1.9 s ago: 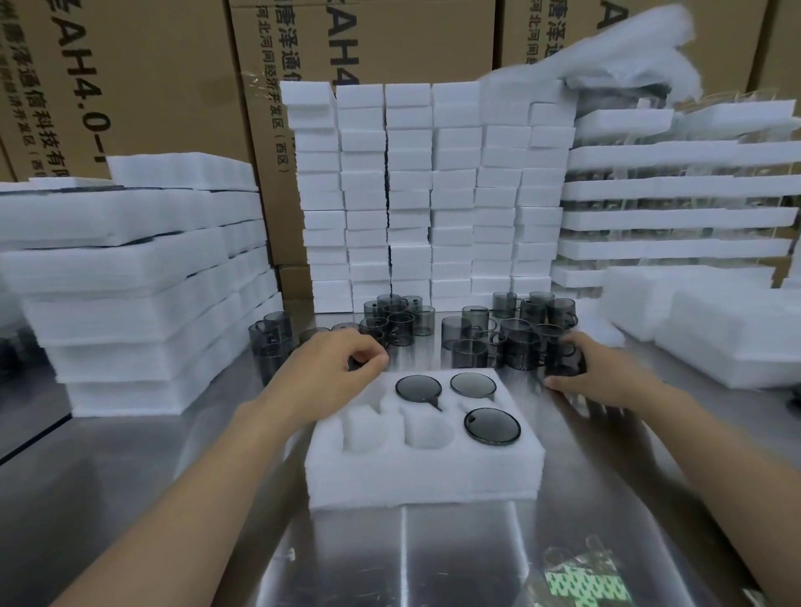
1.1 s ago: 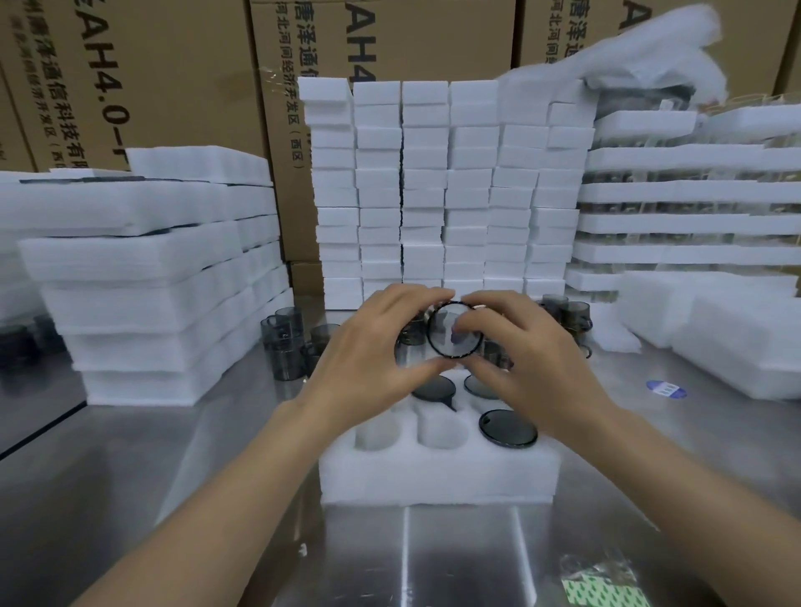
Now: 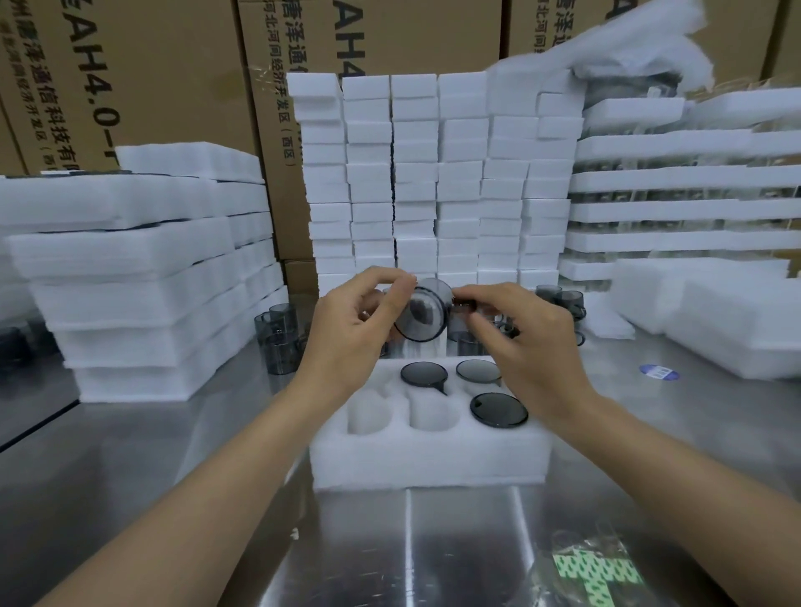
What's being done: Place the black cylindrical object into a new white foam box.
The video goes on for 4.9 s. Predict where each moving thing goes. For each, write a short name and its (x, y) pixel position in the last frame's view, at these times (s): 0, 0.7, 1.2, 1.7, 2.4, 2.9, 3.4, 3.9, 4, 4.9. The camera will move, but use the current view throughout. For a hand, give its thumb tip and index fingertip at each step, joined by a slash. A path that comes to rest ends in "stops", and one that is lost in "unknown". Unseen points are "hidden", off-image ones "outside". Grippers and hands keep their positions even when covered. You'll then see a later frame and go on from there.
smoky black glass cup: (424, 312) (441, 283) (454, 313) (439, 320) (419, 366) (430, 394) (428, 396) (423, 418) (430, 413) (430, 413)
smoky black glass cup: (528, 338) (528, 338) (528, 338) (528, 338) (528, 338) (528, 338) (528, 338) (528, 338) (528, 338) (487, 296)
left hand: (406, 278)/(412, 278) (443, 312)/(422, 255) (440, 347)/(441, 284) (447, 350)/(437, 289) (378, 346)/(404, 344) (381, 345)/(405, 341) (379, 338)/(400, 333) (347, 314)/(365, 315) (336, 317)/(353, 319) (380, 314)/(386, 293)
right hand: (473, 311)/(459, 290) (460, 304)/(465, 260) (438, 344)/(456, 262) (447, 348)/(446, 293) (432, 381)/(405, 327) (441, 391)/(420, 363) (445, 402)/(433, 397) (387, 460)/(368, 381) (415, 378)/(392, 339) (498, 306)/(494, 302)

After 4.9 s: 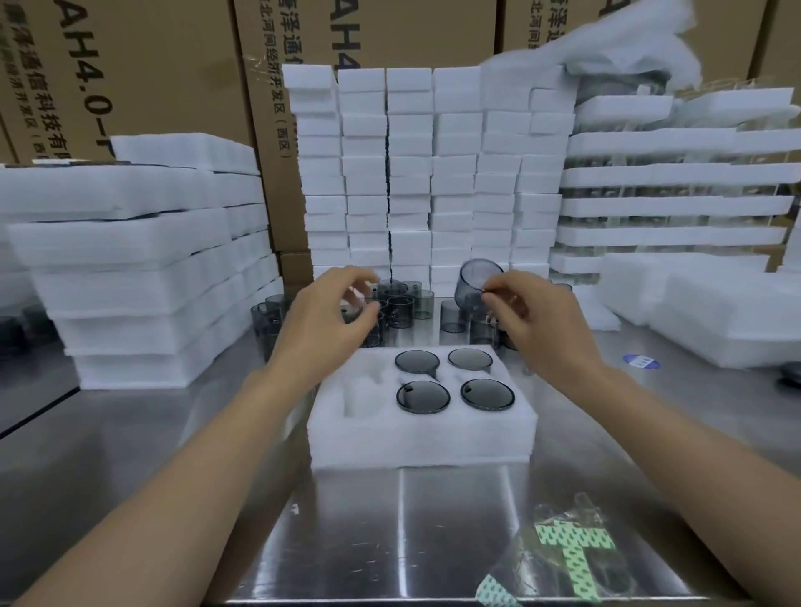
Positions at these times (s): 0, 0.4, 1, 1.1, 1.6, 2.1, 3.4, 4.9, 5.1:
smoky black glass cup: (478, 287) (402, 281) (421, 257) (432, 252) (420, 271) (451, 281) (421, 291) (370, 356) (368, 358)
left hand: (375, 304)/(381, 283) (417, 298)/(398, 245) (416, 278)/(399, 242) (421, 284)/(402, 239) (427, 300)/(402, 251) (430, 311)/(409, 235) (419, 294)/(435, 273) (398, 328)/(417, 333) (398, 340)/(414, 324)
right hand: (489, 296)/(484, 293) (437, 302)/(428, 280) (452, 286)/(448, 273) (455, 284)/(443, 277) (453, 287)/(464, 244) (442, 314)/(452, 257) (428, 327)/(429, 268) (513, 309)/(503, 305) (545, 326)/(540, 308)

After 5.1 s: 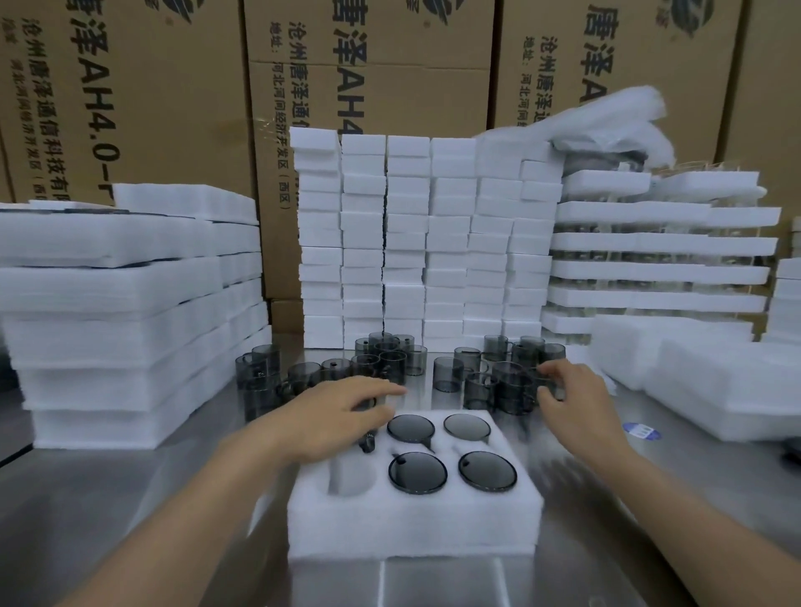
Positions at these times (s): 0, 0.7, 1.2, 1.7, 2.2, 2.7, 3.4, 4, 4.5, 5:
smoky black glass cup: (513, 390) (513, 390) (513, 390) (511, 396) (516, 391) (408, 354) (379, 313) (358, 292) (330, 305) (400, 366)
left hand: (392, 404)/(409, 385) (394, 411)/(397, 393) (433, 388)/(429, 379) (425, 390)/(420, 395) (434, 396)/(432, 408) (412, 381)/(390, 318) (391, 338)/(358, 281) (376, 312)/(346, 285) (312, 291)/(364, 327) (404, 366)/(401, 355)
right hand: (543, 390)/(538, 370) (532, 399)/(532, 412) (525, 406)/(529, 423) (514, 408)/(516, 423) (520, 384)/(525, 406) (440, 390)/(435, 389) (447, 386)/(446, 338) (448, 387)/(443, 341) (452, 386)/(443, 346) (452, 388)/(441, 354)

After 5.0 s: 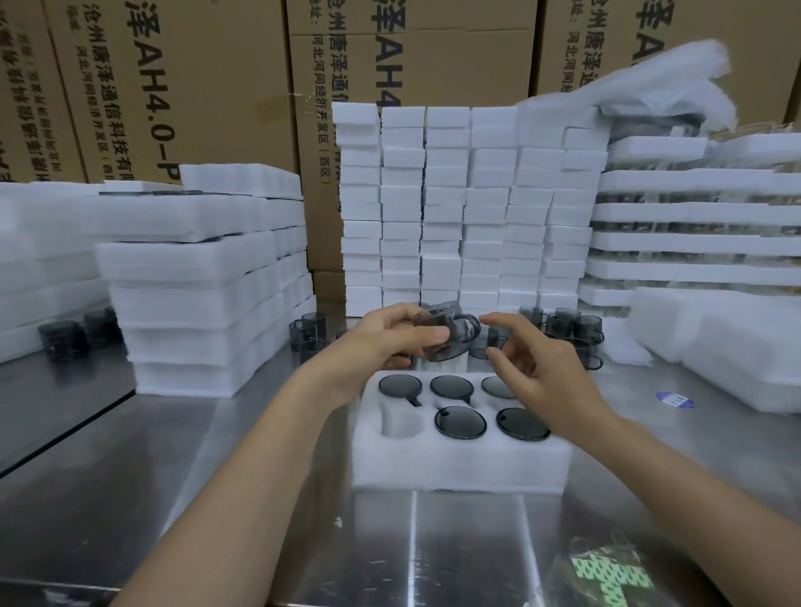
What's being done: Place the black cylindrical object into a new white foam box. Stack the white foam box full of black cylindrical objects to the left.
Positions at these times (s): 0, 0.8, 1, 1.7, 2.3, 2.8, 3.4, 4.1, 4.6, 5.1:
smoky black glass cup: (459, 422) (459, 422) (459, 422) (459, 422) (459, 422) (459, 422) (459, 422) (459, 422) (459, 422) (479, 418)
smoky black glass cup: (400, 386) (400, 386) (400, 386) (400, 386) (400, 386) (400, 386) (400, 386) hidden hidden (414, 370)
smoky black glass cup: (444, 332) (454, 349) (480, 337) (467, 327) (453, 350) (387, 391) (398, 404) (397, 422) (408, 416) (418, 410)
white six-slot foam box: (461, 434) (461, 434) (461, 434) (461, 434) (461, 434) (461, 434) (461, 434) (461, 434) (461, 434) (480, 423)
left hand: (449, 331)/(444, 322) (454, 331)/(460, 329) (432, 312)/(440, 299) (436, 313)/(441, 308) (461, 332)/(459, 323) (416, 390)/(387, 361) (428, 413)/(387, 381) (487, 369)/(439, 341) (489, 401)/(462, 361) (416, 386)/(418, 394)
right hand: (491, 352)/(481, 321) (465, 376)/(461, 320) (467, 364)/(476, 314) (477, 358)/(487, 310) (456, 383)/(457, 323) (464, 372)/(464, 317) (468, 368)/(464, 320) (468, 368)/(462, 325) (467, 367)/(461, 331) (507, 364)/(518, 419)

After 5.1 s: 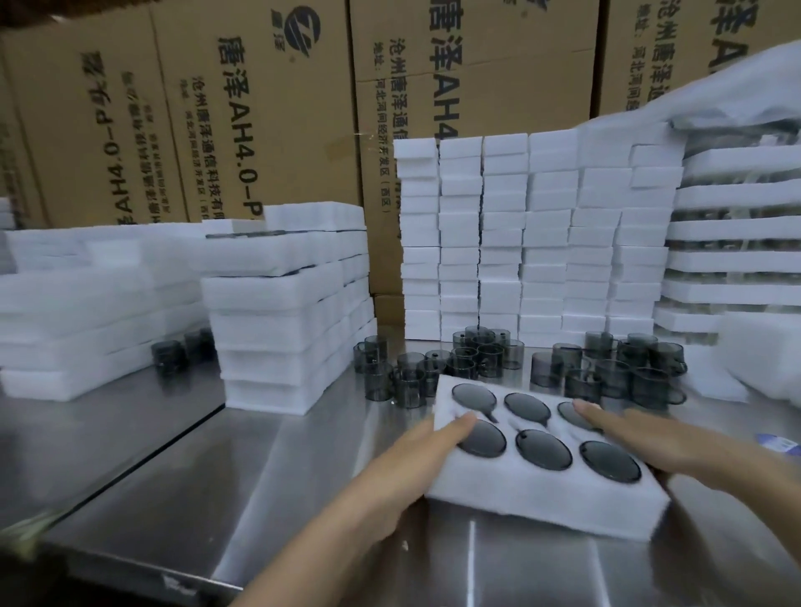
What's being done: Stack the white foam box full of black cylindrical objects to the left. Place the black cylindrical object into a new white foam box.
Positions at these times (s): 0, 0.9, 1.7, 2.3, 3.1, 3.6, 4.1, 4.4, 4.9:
white six-slot foam box: (544, 456) (239, 185) (257, 202) (261, 204) (241, 210) stops
white six-slot foam box: (770, 347) (770, 347) (770, 347) (770, 347) (770, 347) (770, 347) (770, 347) (729, 344) (672, 341)
left hand: (478, 414)/(479, 421) (241, 154)/(239, 177) (253, 178)/(222, 184) (247, 171)/(224, 187) (246, 187)/(207, 194) (473, 402)/(484, 383) unknown
right hand: (572, 395)/(586, 452) (554, 435)/(564, 455) (553, 440)/(562, 454) (553, 440)/(562, 455) (552, 437)/(560, 451) (572, 434)/(582, 446) unknown

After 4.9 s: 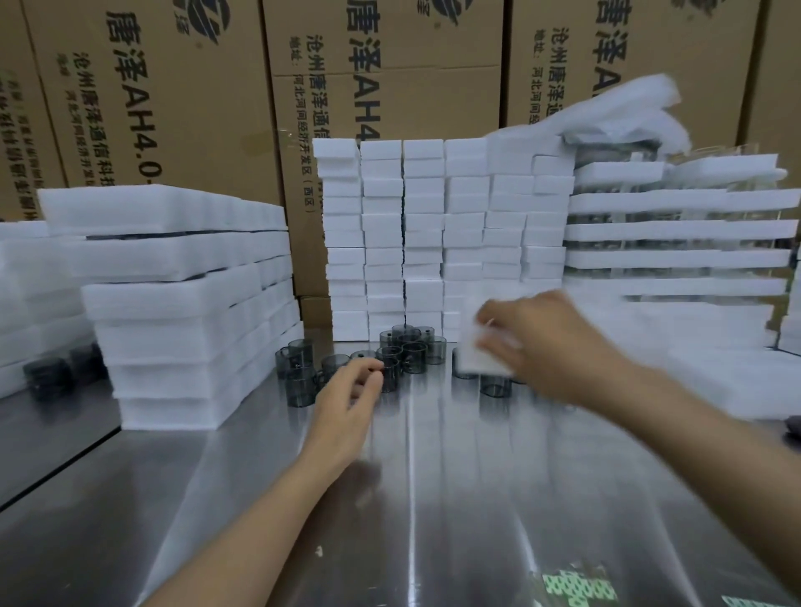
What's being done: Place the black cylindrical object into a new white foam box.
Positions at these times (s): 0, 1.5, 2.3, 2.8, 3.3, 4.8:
white six-slot foam box: (557, 332) (437, 434) stops
smoky black glass cup: hidden (320, 394) (387, 264) (404, 235) (408, 318) (480, 359)
left hand: (377, 373)/(386, 367) (343, 402)/(338, 396) (397, 287)/(377, 244) (387, 227)/(422, 254) (392, 301)/(410, 318) (435, 349)/(448, 350)
right hand: (480, 332)/(481, 326) (498, 377)/(496, 413) (495, 384)/(492, 406) (495, 382)/(493, 406) (493, 383)/(495, 409) (466, 379)/(476, 341)

